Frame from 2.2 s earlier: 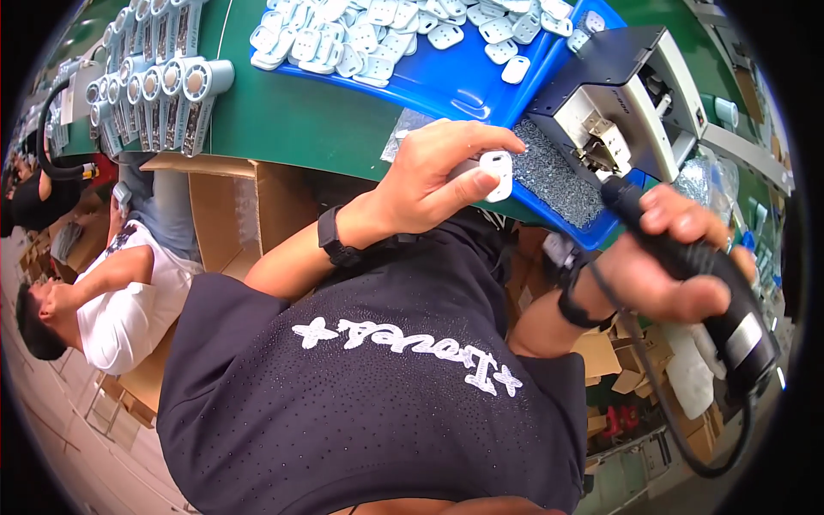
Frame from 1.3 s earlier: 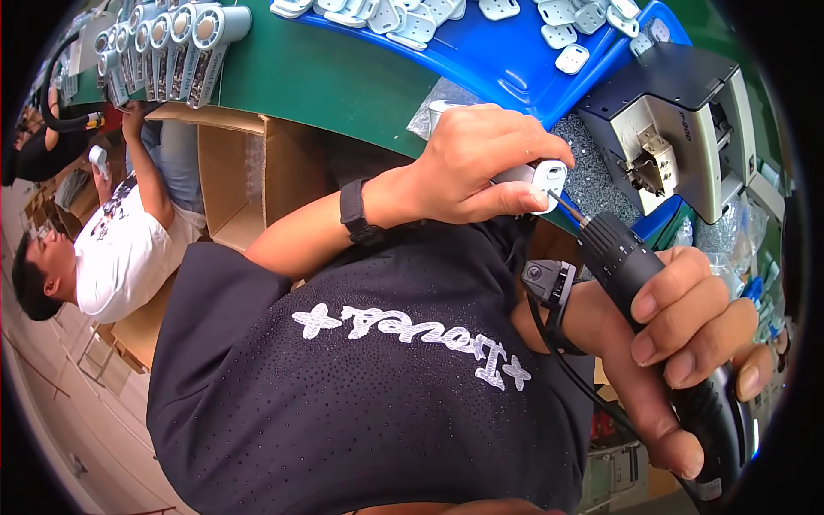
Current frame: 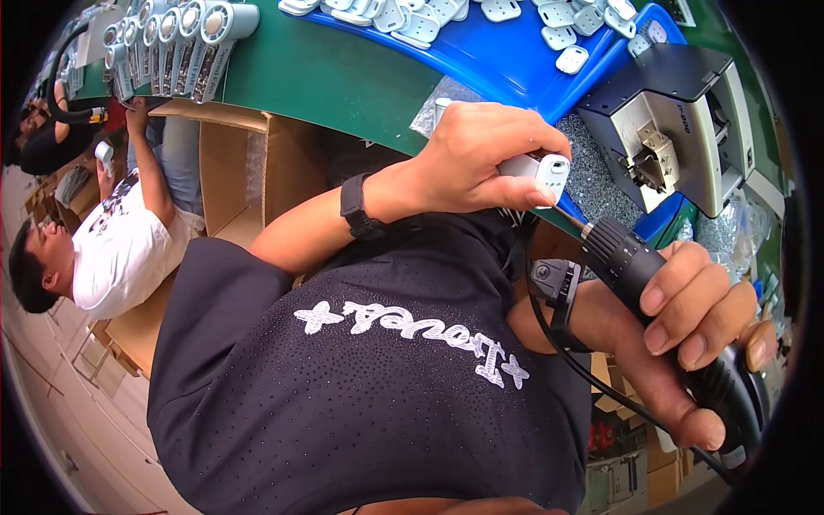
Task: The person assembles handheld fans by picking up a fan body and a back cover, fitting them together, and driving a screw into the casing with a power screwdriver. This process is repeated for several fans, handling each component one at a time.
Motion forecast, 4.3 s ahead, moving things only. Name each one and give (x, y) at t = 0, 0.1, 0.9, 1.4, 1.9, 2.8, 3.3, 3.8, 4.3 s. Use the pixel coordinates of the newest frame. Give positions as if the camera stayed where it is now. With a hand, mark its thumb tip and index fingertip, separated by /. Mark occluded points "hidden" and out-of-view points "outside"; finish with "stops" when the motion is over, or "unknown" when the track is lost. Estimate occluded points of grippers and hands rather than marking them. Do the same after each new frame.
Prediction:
black power screwdriver: (676, 328) (670, 326) (590, 116) outside outside (633, 233) (620, 250) (715, 332) (665, 380)
light blue handheld fan: (521, 169) (517, 169) outside hidden hidden hidden hidden hidden hidden
light blue handheld fan: (216, 49) (216, 49) (216, 49) (216, 49) (204, 125) (525, 182) (541, 177) (527, 179) (528, 180)
small light blue back cover: hidden hidden hidden hidden (471, 12) (547, 214) (542, 210) (550, 205) (551, 202)
right hand: (675, 472)/(747, 355) (665, 477)/(740, 365) (516, 79)/(593, 50) outside outside (548, 201)/(607, 159) (546, 214)/(614, 178) (738, 318)/(755, 283) (659, 503)/(728, 429)

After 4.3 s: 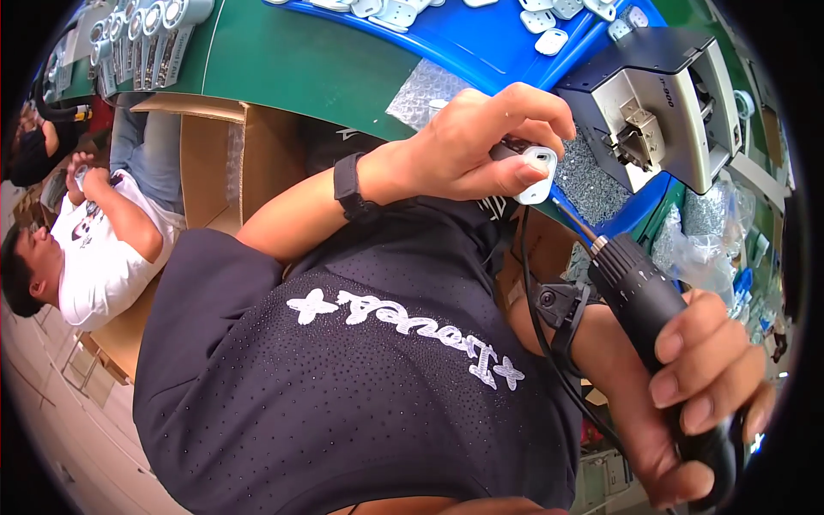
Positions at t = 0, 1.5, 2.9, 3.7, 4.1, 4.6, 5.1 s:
black power screwdriver: (669, 354) (664, 329) (536, 18) (579, 147) (577, 200) (570, 180) (654, 234)
light blue handheld fan: (176, 39) (176, 39) (176, 39) (201, 85) (363, 100) (490, 131) (461, 136)
small light blue back cover: hidden hidden hidden (509, 117) (502, 174) (495, 172) (483, 159)
right hand: (675, 486)/(742, 398) (659, 489)/(737, 400) (535, 55)/(575, 29) (509, 104)/(575, 80) (506, 167)/(570, 124) (510, 162)/(547, 130) (625, 204)/(670, 169)

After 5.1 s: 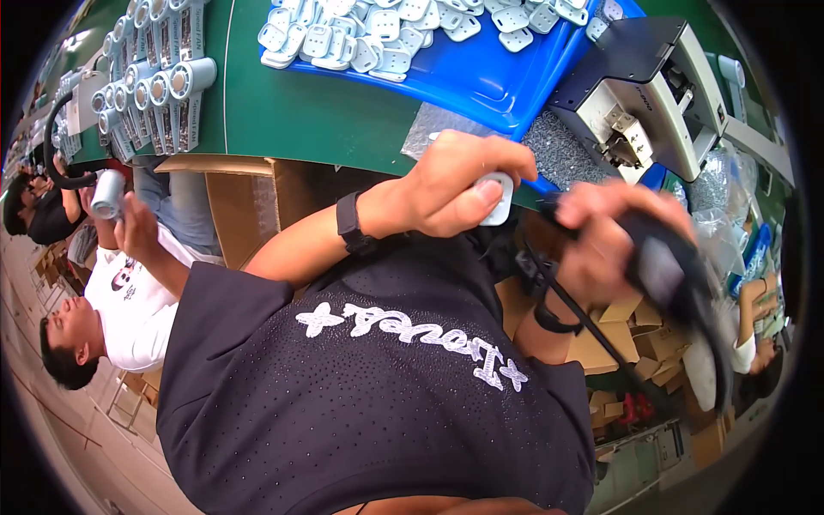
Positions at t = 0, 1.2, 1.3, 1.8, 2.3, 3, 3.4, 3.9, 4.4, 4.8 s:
black power screwdriver: (637, 251) (703, 221) (701, 253) (627, 363) (685, 341) (647, 352) (649, 358) (640, 351) (653, 358) (639, 328)
light blue handheld fan: (474, 180) (498, 200) (495, 197) (499, 201) (502, 198) (502, 198) (504, 197) (504, 195) hidden hidden
small light blue back cover: (494, 198) (522, 216) (521, 213) (528, 217) (532, 211) (531, 212) (534, 214) (535, 215) hidden hidden
left hand: (507, 194)/(534, 163) (524, 201)/(550, 166) (524, 198)/(551, 164) (532, 201)/(556, 170) (540, 193)/(558, 166) (540, 195)/(557, 170) (544, 196)/(560, 180) (544, 204)/(559, 186) outside unknown
right hand: (611, 230)/(651, 191) (740, 216)/(746, 189) (737, 278)/(741, 240) (616, 484)/(701, 414) (712, 377)/(742, 328) (641, 482)/(723, 409) (653, 480)/(720, 407) (632, 456)/(703, 387) (671, 384)/(697, 350) (664, 325)/(676, 298)

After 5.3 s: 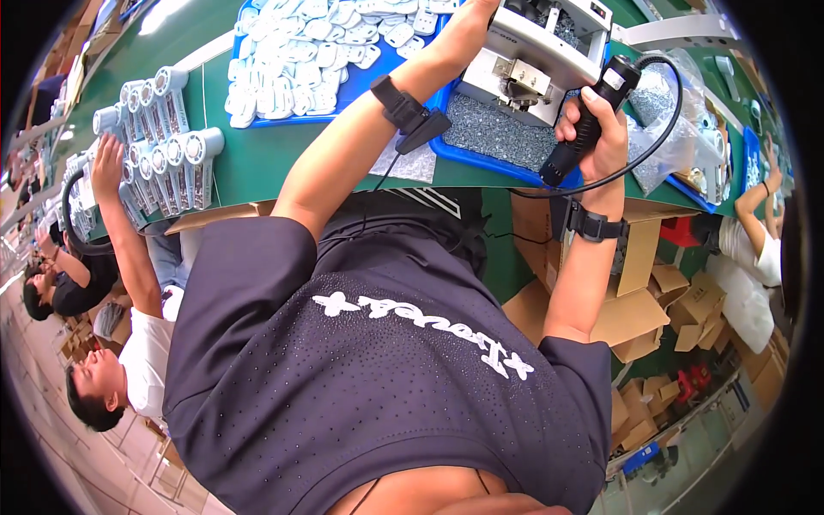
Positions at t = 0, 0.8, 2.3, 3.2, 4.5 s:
black power screwdriver: (588, 122) (595, 151) (350, 16) (461, 152) (493, 210)
light blue handheld fan: (198, 167) (198, 167) (207, 170) (369, 172) (397, 171)
small light blue back cover: hidden hidden hidden (413, 200) (437, 168)
left hand: outside (526, 33)/outside (221, 193)/(193, 179) (412, 230)/(415, 145) (447, 215)/(440, 146)
right hand: (592, 92)/(578, 88) (578, 135)/(578, 131) (349, 41)/(373, 12) (418, 187)/(444, 133) (543, 389)/(557, 159)

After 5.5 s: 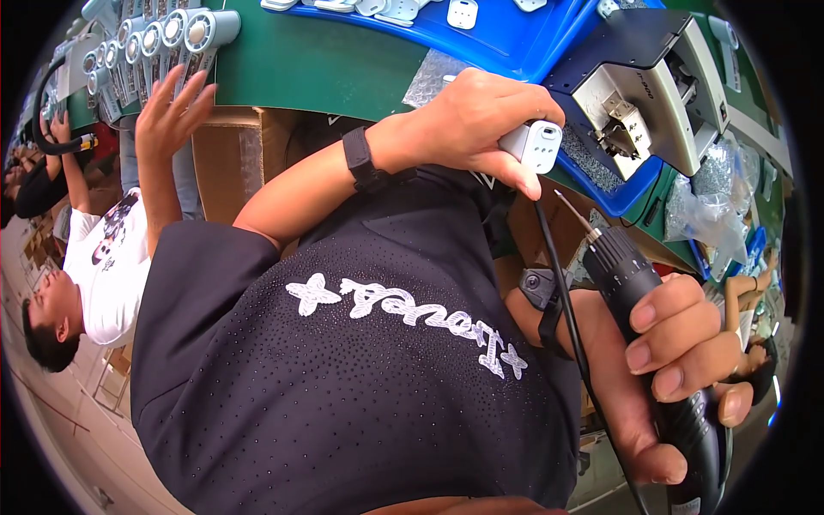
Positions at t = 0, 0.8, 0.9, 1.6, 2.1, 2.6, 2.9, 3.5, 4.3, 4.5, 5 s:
black power screwdriver: (657, 348) (693, 296) (706, 289) outside (480, 36) (564, 145) (613, 199) (702, 300) (677, 325) (674, 328) (667, 323)
light blue handheld fan: (518, 139) (512, 133) (508, 101) hidden hidden hidden hidden hidden hidden hidden hidden
light blue handheld fan: (200, 51) (200, 51) (200, 51) (200, 51) (207, 52) (419, 98) (521, 160) (518, 162) (532, 170) stops
small light blue back cover: (542, 147) (538, 140) (546, 124) hidden hidden hidden hidden hidden hidden hidden hidden
small light blue back cover: hidden hidden hidden hidden (437, 79) (483, 168) (551, 197) (536, 177) (555, 178) stops
left hand: (530, 215)/(549, 125) (535, 195)/(546, 111) (533, 146)/(556, 73) unknown
right hand: (647, 496)/(731, 410) (709, 417)/(757, 304) (729, 381)/(763, 273) (479, 18)/outside (446, 78)/(493, 2) (484, 182)/(529, 87) (545, 189)/(593, 131) (709, 316)/(731, 266) (673, 443)/(739, 364) (670, 443)/(736, 374) (666, 439)/(728, 363)

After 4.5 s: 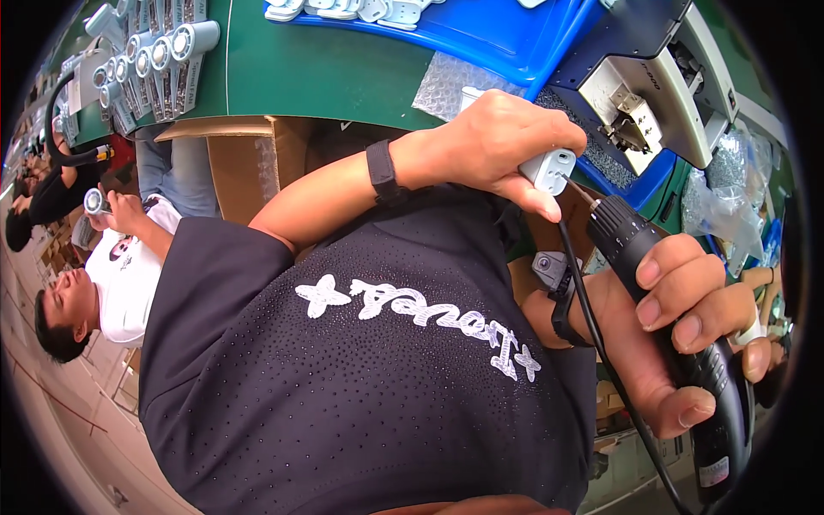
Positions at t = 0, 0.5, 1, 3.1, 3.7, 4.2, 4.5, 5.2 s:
black power screwdriver: (680, 328) (671, 323) (717, 226) outside (624, 152) (724, 290) (723, 243) (682, 306)
light blue handheld fan: hidden (208, 75) (208, 75) (217, 76) (470, 138) (504, 138) (519, 145) (526, 154)
small light blue back cover: hidden hidden hidden outside (515, 169) (527, 150) (539, 153) (547, 163)
left hand: (549, 234)/(570, 151) (546, 231)/(568, 150) (551, 228)/(573, 148) (230, 96)/(200, 92) (452, 133)/(483, 82) (536, 165)/(536, 144) (548, 123)/(544, 138) (561, 131)/(529, 143)
right hand: (671, 459)/(748, 382) (665, 454)/(738, 369) (751, 239)/(756, 200) outside (533, 170)/(592, 67) (719, 226)/(753, 229) (745, 233)/(760, 207) (697, 408)/(759, 329)

